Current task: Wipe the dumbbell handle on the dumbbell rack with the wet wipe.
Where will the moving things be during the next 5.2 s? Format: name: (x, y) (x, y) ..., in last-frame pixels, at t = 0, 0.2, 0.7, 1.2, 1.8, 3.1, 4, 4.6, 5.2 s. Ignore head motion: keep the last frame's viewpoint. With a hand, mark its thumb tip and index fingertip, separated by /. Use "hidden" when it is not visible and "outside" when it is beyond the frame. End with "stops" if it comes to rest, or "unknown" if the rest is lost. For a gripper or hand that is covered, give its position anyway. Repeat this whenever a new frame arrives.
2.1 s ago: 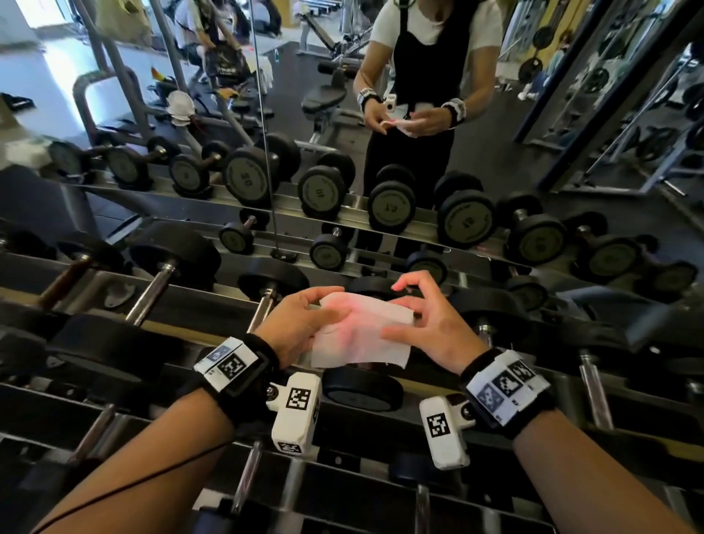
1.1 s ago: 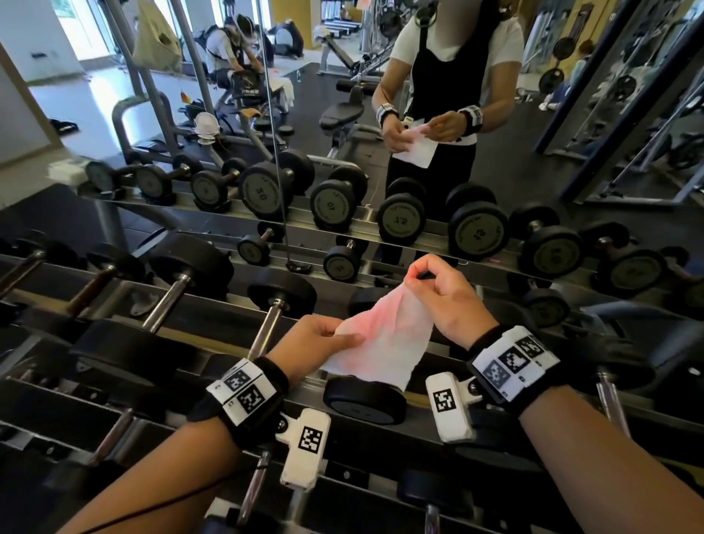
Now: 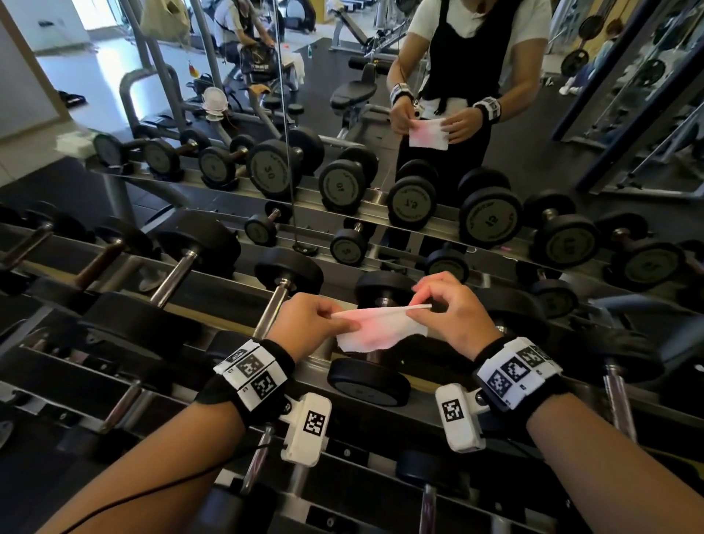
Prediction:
pink-stained white wet wipe: (380, 327) (382, 327) (386, 335) (375, 315) (374, 332) (371, 339) (374, 320) (369, 335) (372, 346)
left hand: (358, 325)/(348, 329) (359, 311)/(362, 307) (351, 309)/(347, 300) (351, 356)/(342, 341) (362, 362)/(361, 353) stops
right hand: (411, 314)/(413, 313) (403, 316)/(416, 315) (406, 322)/(386, 310) (391, 329)/(366, 327) (390, 364)/(361, 354) (386, 364)/(360, 362) (386, 349)/(368, 347) (387, 362)/(364, 356) (386, 360)/(377, 359)

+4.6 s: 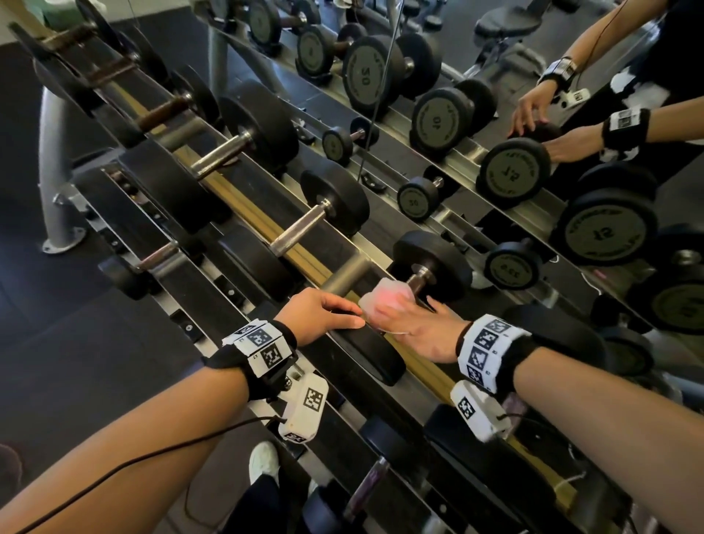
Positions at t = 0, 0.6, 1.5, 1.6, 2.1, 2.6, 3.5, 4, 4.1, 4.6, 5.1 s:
pink-stained white wet wipe: (387, 298) (385, 311) (431, 316) (421, 311) (407, 320) (407, 322) (416, 324) (410, 326) (411, 315) (421, 312) (414, 324)
left hand: (362, 321)/(365, 312) (363, 323)/(365, 315) (372, 336)/(367, 318) stops
right hand: (393, 335)/(373, 317) (392, 334)/(384, 327) (442, 301)/(431, 293) (434, 299)/(425, 287) (396, 320)/(391, 315) (397, 317)/(391, 312) (418, 306)/(413, 304) (416, 318)/(411, 304) (421, 306)/(414, 291) (422, 303)/(414, 298) (413, 317)/(411, 315)

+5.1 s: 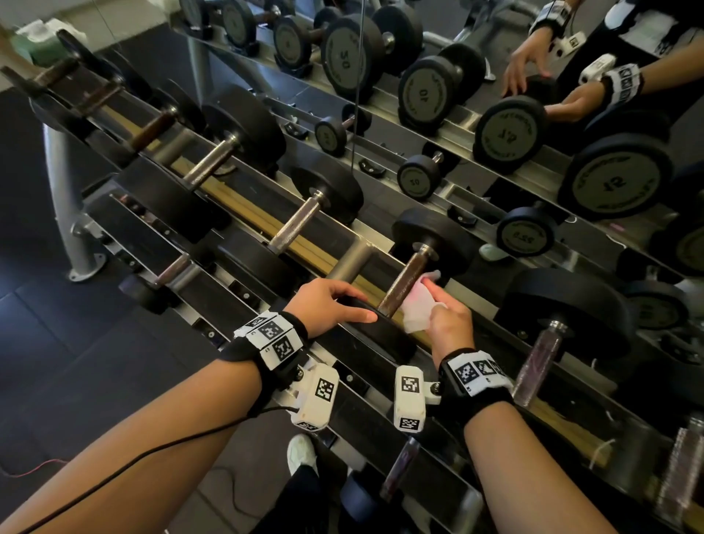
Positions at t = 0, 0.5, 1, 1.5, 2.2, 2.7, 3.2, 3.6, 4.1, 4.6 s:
pink-stained white wet wipe: (419, 303) (427, 296) (427, 317) (420, 300) (418, 289) (416, 294) (414, 298) (409, 305) (439, 298) (455, 282)
left hand: (373, 315)/(368, 299) (373, 315)/(367, 297) (372, 316)/(368, 298) (373, 316)/(369, 297) (372, 315)/(367, 297) (373, 315)/(369, 297) (373, 317)/(369, 299) (373, 316)/(368, 299) (412, 295)/(420, 284) (442, 274)/(437, 279)
right hand: (417, 295)/(415, 294) (433, 290)/(429, 291) (433, 320)/(440, 299) (418, 289)/(424, 293) (417, 291)/(417, 276) (417, 292)/(410, 275) (418, 287)/(412, 284) (408, 305)/(398, 289) (454, 280)/(445, 267) (475, 255)/(493, 229)

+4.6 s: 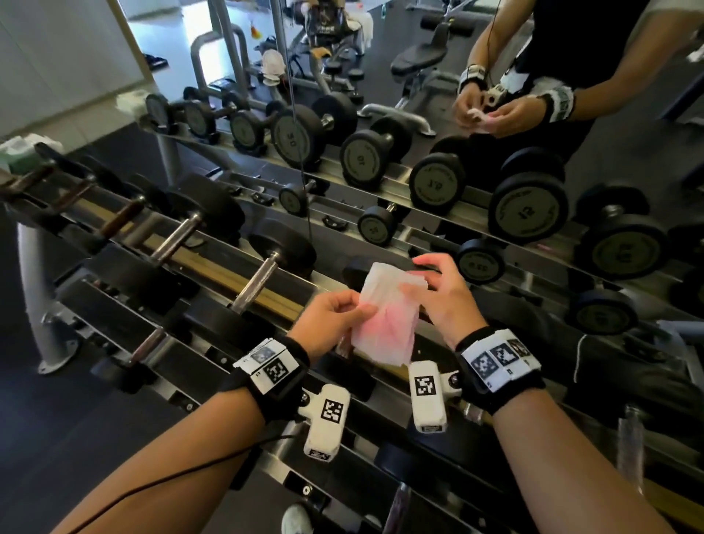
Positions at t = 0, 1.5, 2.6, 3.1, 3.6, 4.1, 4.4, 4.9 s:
pink-stained white wet wipe: (388, 314) (342, 281) (350, 309) (339, 320) (339, 313) (324, 335) (349, 311) (331, 314)
left hand: (374, 309)/(373, 314) (331, 276)/(346, 286) (350, 310)/(365, 304) (333, 318)/(353, 313) (336, 308)/(352, 305) (335, 330)/(336, 343) (354, 304)/(363, 314) (328, 304)/(342, 306)
right hand: (400, 288)/(412, 265) (331, 295)/(338, 290) (350, 360)/(344, 355) (349, 359)/(343, 353) (351, 362)/(346, 355) stops

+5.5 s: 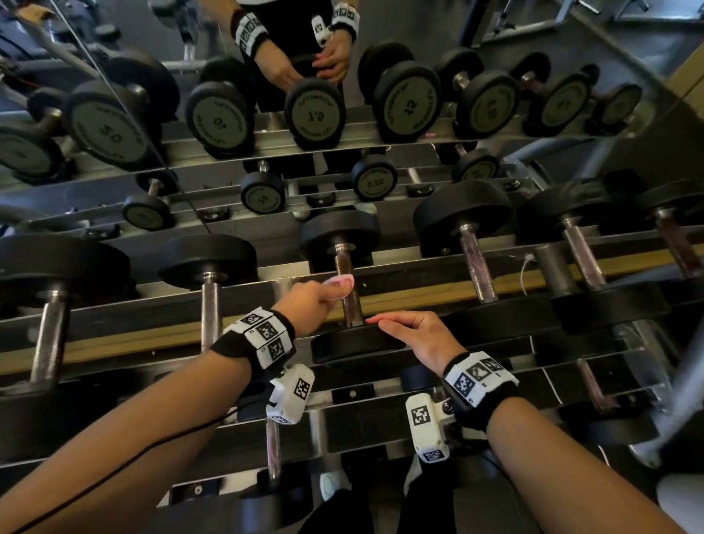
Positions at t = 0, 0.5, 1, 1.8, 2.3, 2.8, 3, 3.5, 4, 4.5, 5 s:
pink-stained white wet wipe: (339, 286) (330, 284) (327, 313) (442, 268) (468, 261) (455, 257) (468, 252) (454, 254) (474, 272) (445, 276) (474, 285)
left hand: (333, 295)/(351, 283) (331, 282)/(341, 274) (321, 313)/(338, 296) (442, 265)/(444, 256) (470, 260)/(482, 249) (453, 252)/(466, 243) (479, 250)/(478, 252) (457, 246)/(461, 241) (483, 273)/(473, 281) (447, 267)/(454, 266) (467, 284)/(488, 276)
right hand: (383, 325)/(371, 322) (382, 324)/(371, 321) (379, 325)/(369, 322) (525, 300)/(523, 285) (523, 300)/(517, 299) (525, 299)/(521, 296) (525, 298)/(522, 297) (525, 299)/(523, 297) (535, 296)/(523, 294) (528, 298)/(528, 295) (526, 298)/(526, 294)

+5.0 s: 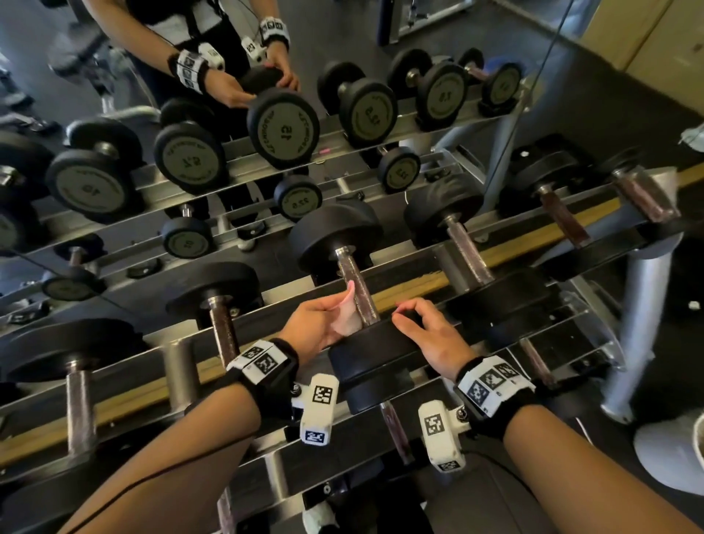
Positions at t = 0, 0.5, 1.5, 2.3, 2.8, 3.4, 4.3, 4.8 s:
pink-stained white wet wipe: (348, 313) (347, 312) (349, 308) (351, 310) (338, 315) (337, 317) (350, 316) (338, 298)
left hand: (341, 313)/(359, 301) (341, 316)/(355, 299) (347, 319)/(359, 302) (348, 318)/(343, 295) (328, 326)/(319, 304) (334, 317)/(344, 303) (348, 311)/(360, 303) (332, 293)/(343, 282)

